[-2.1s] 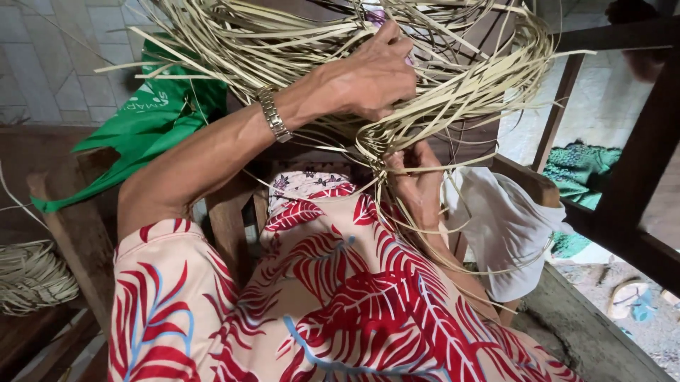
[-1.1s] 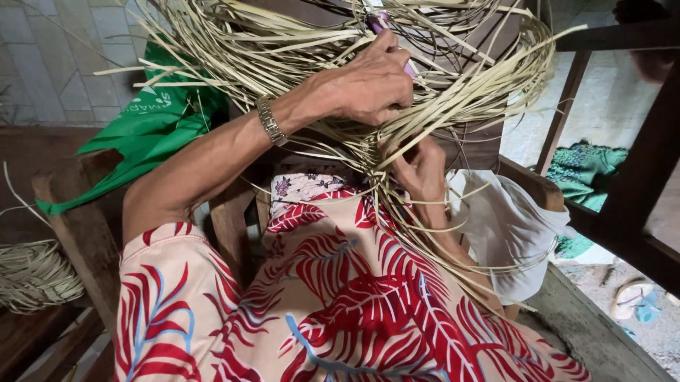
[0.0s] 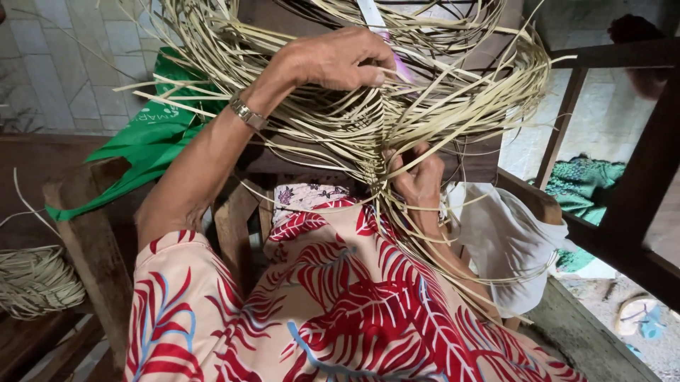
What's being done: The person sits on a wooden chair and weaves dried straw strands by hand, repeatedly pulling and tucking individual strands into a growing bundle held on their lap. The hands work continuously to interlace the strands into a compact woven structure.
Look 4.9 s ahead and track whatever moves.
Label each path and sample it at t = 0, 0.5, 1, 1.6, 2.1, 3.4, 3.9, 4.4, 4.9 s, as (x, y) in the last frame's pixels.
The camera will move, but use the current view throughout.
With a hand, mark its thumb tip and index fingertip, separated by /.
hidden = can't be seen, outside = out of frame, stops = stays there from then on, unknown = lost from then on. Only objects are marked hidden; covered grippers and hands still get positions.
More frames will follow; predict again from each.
partly woven bundle of dried straw strands: (378, 123) (381, 118) (379, 114) (378, 113) (376, 115) (377, 116) (374, 115) (377, 96) (365, 113)
left hand: (385, 81)/(401, 83) (375, 77)/(394, 61) (376, 62)/(367, 51) (368, 73)/(373, 66) (380, 77)/(380, 74) (377, 99)/(382, 91) (388, 86)/(374, 81) (383, 191)/(360, 179) (362, 188)/(367, 190)
right hand: (395, 151)/(391, 151) (396, 154)/(395, 158) (395, 154)/(394, 150) (395, 139)/(390, 154) (380, 117)/(386, 139) (385, 108)/(396, 132) (381, 98)/(381, 102) (417, 110)/(403, 115) (377, 166)/(384, 148)

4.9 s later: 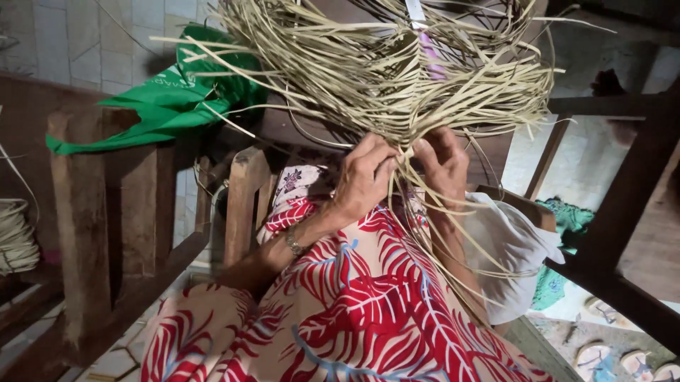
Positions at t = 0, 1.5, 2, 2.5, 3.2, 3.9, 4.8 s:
partly woven bundle of dried straw strands: (412, 85) (415, 89) (421, 89) (420, 96) (418, 95) (424, 95) (418, 96)
left hand: (394, 158)/(398, 160) (405, 151)/(406, 150) (408, 149)/(414, 149) (398, 163)/(413, 161) (404, 162)/(415, 165) (416, 161)/(420, 156) (409, 160)/(413, 160)
right hand: (414, 136)/(421, 123) (419, 151)/(416, 154) (426, 155)/(433, 139) (420, 171)/(418, 152) (419, 185)/(413, 165) (424, 164)/(425, 162) (423, 162)/(414, 154)

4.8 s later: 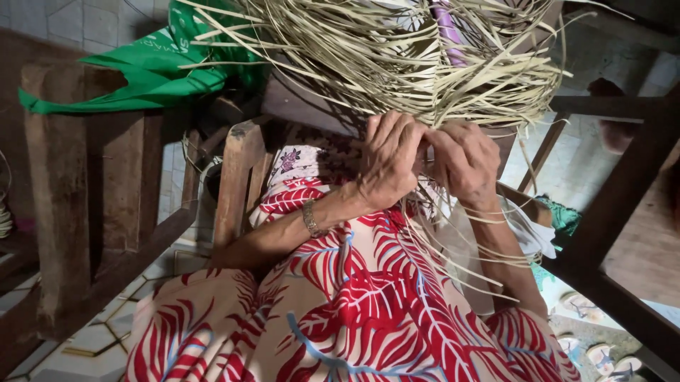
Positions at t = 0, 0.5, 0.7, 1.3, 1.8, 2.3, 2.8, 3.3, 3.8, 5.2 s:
left hand: (421, 140)/(426, 139) (423, 124)/(433, 127) (410, 133)/(417, 128) (405, 140)/(411, 139) (408, 138)/(410, 143) (409, 142)/(409, 138) (403, 140)/(412, 134) (404, 124)/(406, 125) (408, 130)/(406, 134) (404, 132)/(407, 128)
right hand: (436, 143)/(428, 134) (424, 148)/(428, 141) (411, 151)/(415, 142) (414, 159)/(413, 156) (423, 149)/(419, 148) (436, 140)/(433, 151) (421, 136)/(421, 132) (418, 157)/(414, 153) (425, 173)/(412, 166) (411, 141)/(421, 136)

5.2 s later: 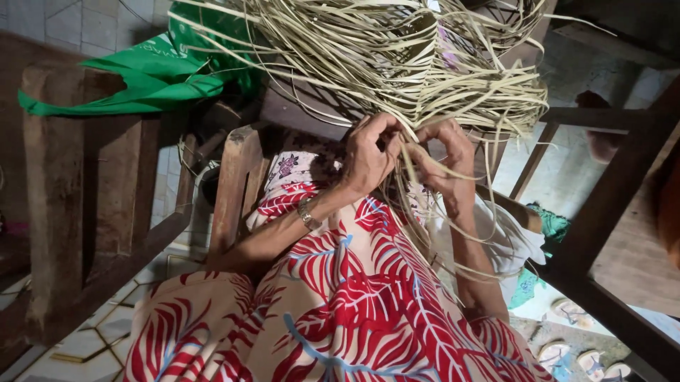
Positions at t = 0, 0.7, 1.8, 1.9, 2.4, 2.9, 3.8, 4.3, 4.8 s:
left hand: (401, 137)/(404, 132) (407, 149)/(400, 125) (393, 138)/(399, 137) (395, 139)/(398, 134) (387, 132)/(395, 134) (391, 136)/(403, 136) (405, 138)/(404, 139) stops
right hand: (408, 145)/(418, 140) (472, 204)/(467, 208) (415, 137)/(416, 144) (412, 137)/(413, 144) (410, 137)/(411, 139) (408, 141)/(403, 130) (410, 149)/(408, 149) (414, 152)/(410, 155) (427, 133)/(423, 131)

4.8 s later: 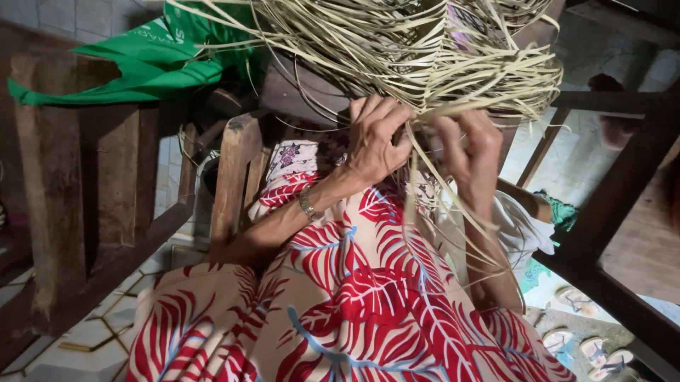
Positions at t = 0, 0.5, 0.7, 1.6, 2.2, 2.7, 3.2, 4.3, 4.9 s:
left hand: (407, 129)/(412, 124) (414, 120)/(418, 120) (414, 120)/(416, 122) (412, 129)/(412, 126) (412, 123)/(405, 126) (414, 126)/(402, 124) (403, 123)/(408, 119) (409, 121)/(405, 123) (429, 140)/(408, 118)
right hand: (433, 123)/(429, 121) (421, 139)/(426, 137) (422, 145)/(428, 147) (428, 132)/(431, 132) (495, 241)/(494, 239) (424, 128)/(424, 116) (419, 120)/(412, 108) (411, 133)/(417, 139) (569, 239)/(566, 234)

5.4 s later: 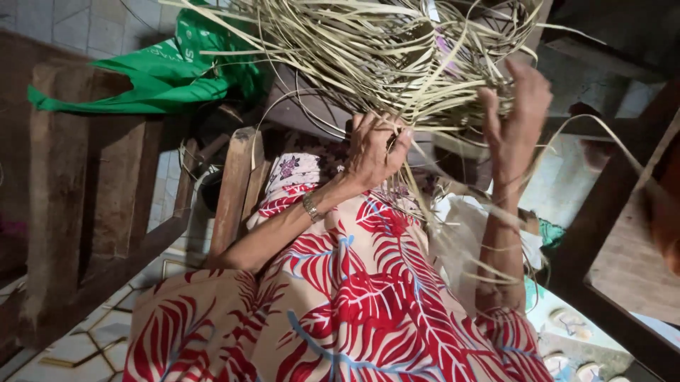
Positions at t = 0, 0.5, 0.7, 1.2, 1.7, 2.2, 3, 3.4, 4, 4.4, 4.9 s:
partly woven bundle of dried straw strands: (423, 72) (433, 73) (435, 76) (425, 78) (432, 79) (434, 83) (434, 84) (439, 90) stops
left hand: (410, 130)/(404, 134) (405, 124)/(399, 127) (406, 126)/(405, 128) (294, 49)/(202, 19) (229, 33)/(162, 9) (401, 138)/(400, 141) (397, 144)/(404, 142) (402, 143)/(405, 144) (408, 145)/(407, 147) (409, 147)/(411, 145) (414, 149)/(416, 145)
right hand: (482, 92)/(505, 67) (498, 122)/(496, 135) (494, 120)/(490, 131) (494, 117)/(486, 128) (497, 127)/(493, 128) (429, 175)/(424, 165) (415, 149)/(413, 144) (407, 159)/(405, 160) (417, 153)/(414, 160) (431, 144)/(429, 146) (423, 135)/(425, 135)

